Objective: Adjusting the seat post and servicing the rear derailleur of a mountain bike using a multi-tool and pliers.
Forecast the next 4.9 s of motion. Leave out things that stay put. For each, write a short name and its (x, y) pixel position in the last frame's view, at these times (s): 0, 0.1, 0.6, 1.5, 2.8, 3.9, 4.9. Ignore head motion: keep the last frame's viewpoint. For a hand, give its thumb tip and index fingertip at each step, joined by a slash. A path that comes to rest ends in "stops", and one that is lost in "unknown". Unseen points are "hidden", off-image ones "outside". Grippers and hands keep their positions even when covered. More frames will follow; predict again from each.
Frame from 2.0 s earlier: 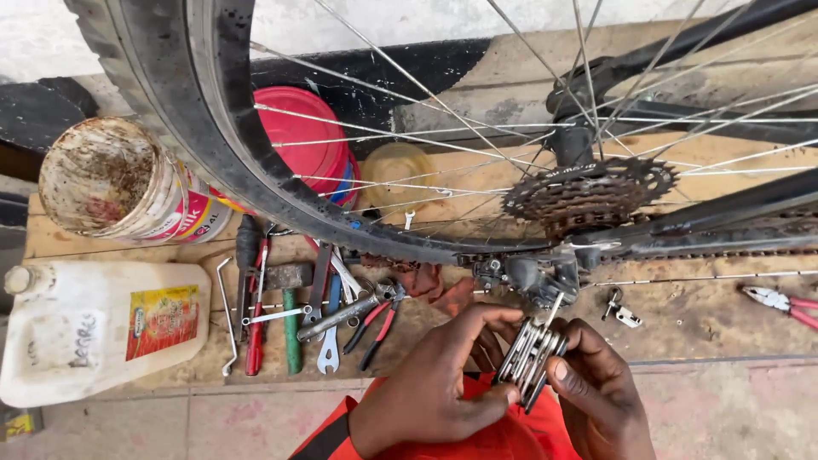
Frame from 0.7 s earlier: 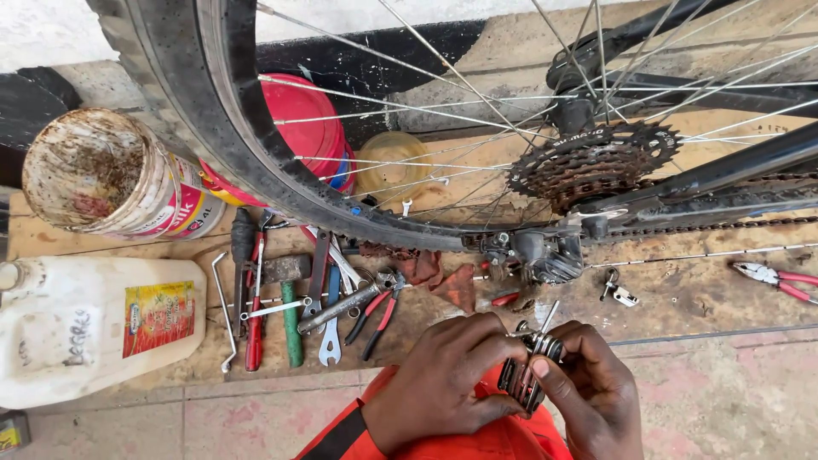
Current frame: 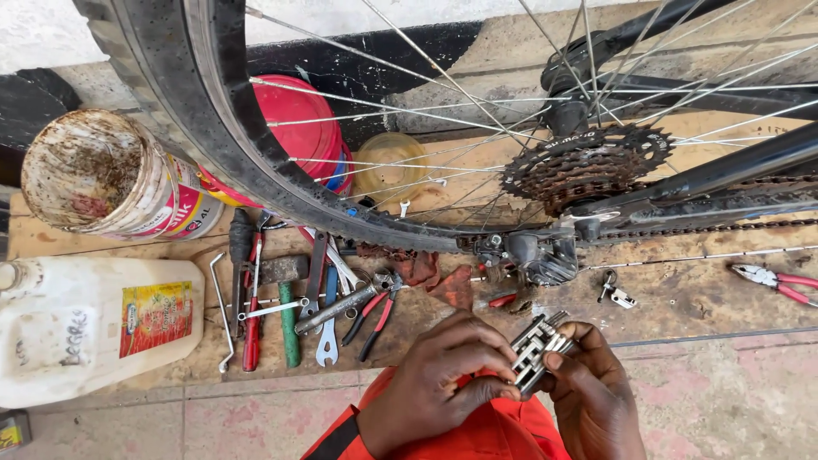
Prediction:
folding bike multi-tool: (536, 354) (535, 355) (540, 360) (533, 363) (587, 346) (583, 343) (592, 347)
left hand: (516, 393)/(508, 382) (510, 384)/(502, 373) (524, 388)/(514, 377) (503, 326)/(502, 324) (548, 295)/(576, 304) (552, 317)/(572, 321) (563, 323)/(562, 329)
right hand: (557, 357)/(561, 332) (551, 362)/(553, 328) (562, 350)/(574, 323) (521, 369)/(523, 358) (577, 363)/(607, 341) (579, 346)/(591, 323) (577, 372)/(639, 342)

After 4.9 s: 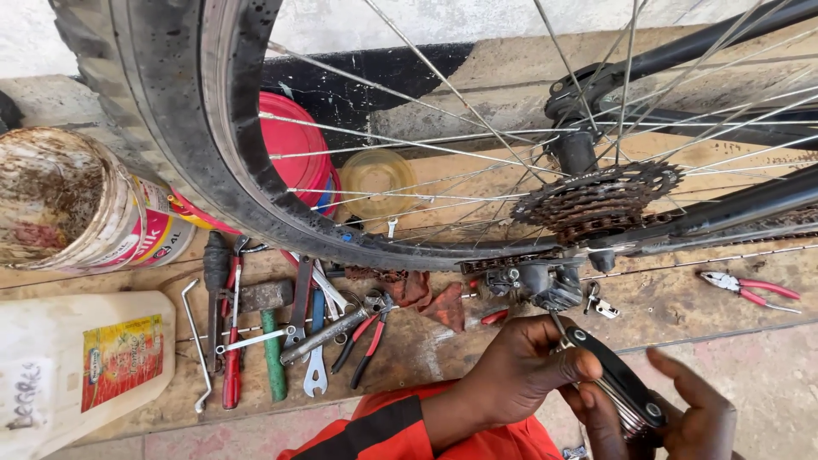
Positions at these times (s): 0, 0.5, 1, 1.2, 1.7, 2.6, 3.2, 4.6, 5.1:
folding bike multi-tool: (615, 382) (600, 396) (615, 387) (612, 382) (612, 383) (598, 393) (593, 391) (491, 357) (488, 353)
left hand: (590, 363)/(585, 367) (589, 337)/(591, 360) (579, 387)/(593, 365) (597, 383)/(602, 365) (582, 372)/(586, 367) (545, 339)/(545, 323) (496, 319)/(482, 316) (551, 323)/(535, 266) (530, 304)/(529, 268)
right hand: (598, 407)/(654, 371) (628, 368)/(587, 374) (609, 400)/(604, 382) (585, 406)/(629, 356) (575, 420)/(622, 345) (582, 392)/(599, 354) (601, 385)/(597, 354) (492, 362)/(490, 336) (497, 352)/(499, 317)

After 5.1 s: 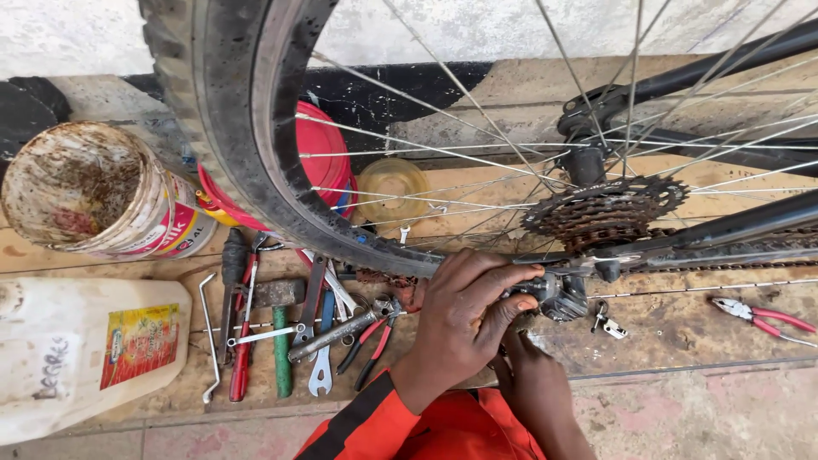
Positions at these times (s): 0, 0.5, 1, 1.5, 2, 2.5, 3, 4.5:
large red-handled combination pliers: hidden hidden hidden hidden hidden hidden (536, 322) (639, 307)
left hand: (538, 305)/(539, 272) (508, 304)/(511, 271) (508, 306)/(506, 277) (505, 302)/(504, 277) (513, 314)/(509, 284) (529, 313)/(537, 289) (526, 321)/(559, 304) (530, 300)/(527, 286)
right hand: (502, 362)/(506, 327) (512, 305)/(517, 254) (560, 297)/(525, 260) (545, 294)/(527, 276) (513, 309)/(569, 327) (555, 329)/(553, 344) (548, 318)/(547, 347) (626, 323)/(640, 308)

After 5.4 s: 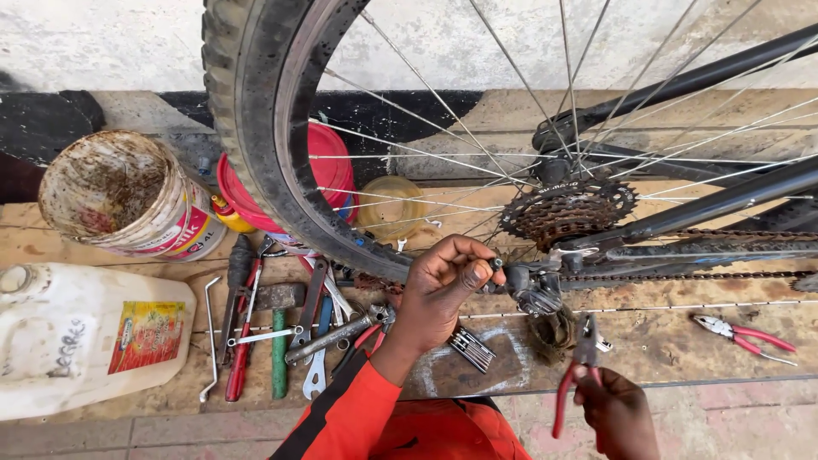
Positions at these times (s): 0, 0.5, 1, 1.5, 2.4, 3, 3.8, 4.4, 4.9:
large red-handled combination pliers: (583, 363) (579, 365) (559, 313) (552, 295) (550, 317) (549, 300) (531, 321) (567, 282) (563, 257)
left hand: (488, 273)/(490, 257) (486, 275)/(488, 259) (484, 272)/(491, 256) (481, 269)/(487, 259) (486, 288)/(488, 269) (487, 289)/(468, 272) (488, 282)/(483, 263) (484, 286)/(484, 268) (480, 285)/(472, 261)
right hand: (584, 373)/(575, 386) (560, 437)/(574, 409) (561, 360)/(560, 326) (559, 344)/(553, 313) (541, 361)/(555, 353) (571, 344)/(560, 320) (519, 383)/(532, 355) (614, 337)/(595, 304) (647, 290)/(597, 240)

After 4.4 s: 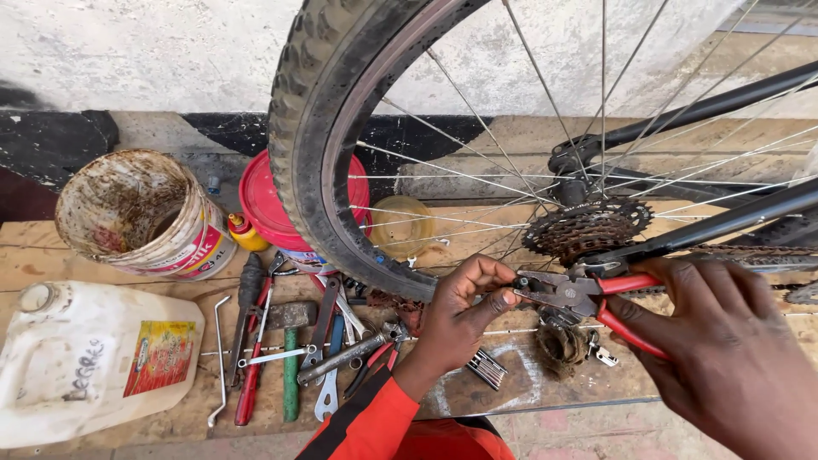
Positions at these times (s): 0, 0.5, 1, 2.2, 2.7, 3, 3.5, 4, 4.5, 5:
large red-handled combination pliers: (592, 296) (590, 272) (576, 267) (573, 268) (605, 272) (609, 265) (601, 264) (606, 264) (602, 267) (639, 272)
left hand: (513, 299)/(512, 281) (510, 298)/(501, 274) (510, 301)/(499, 275) (513, 302)/(498, 279) (512, 304)/(491, 282) (514, 304)/(496, 282) (513, 304)/(494, 281) (513, 302)/(492, 282) (513, 303)/(490, 285) (509, 300)/(483, 284)
right hand: (640, 350)/(620, 318) (673, 305)/(626, 257) (667, 276)/(622, 250) (634, 269)/(635, 237) (652, 307)/(675, 304) (681, 254)/(654, 240) (684, 243)/(642, 233) (675, 248)/(643, 234) (672, 236)/(648, 230) (711, 251)/(707, 219)

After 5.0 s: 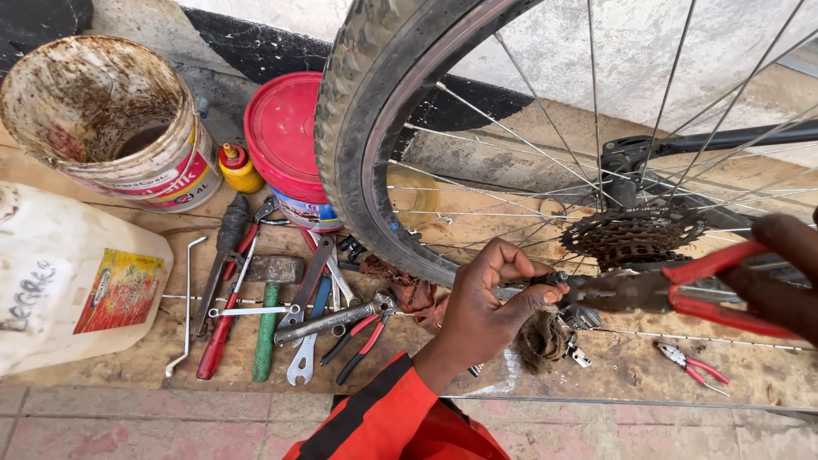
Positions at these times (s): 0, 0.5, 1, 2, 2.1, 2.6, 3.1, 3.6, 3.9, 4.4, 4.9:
large red-handled combination pliers: (663, 289) (646, 273) (648, 277) hidden hidden (645, 279) (642, 279) (662, 283) (660, 286) (648, 280) (642, 285)
left hand: (551, 298)/(526, 277) (557, 301)/(553, 278) (557, 297)/(553, 281) (561, 305)/(549, 276) (560, 304)/(549, 275) (559, 303)/(547, 274) (558, 301)/(544, 276) (559, 303)/(527, 284) stops
right hand: (744, 282)/(747, 249) (719, 250)/(720, 202) (717, 298)/(740, 273) unknown

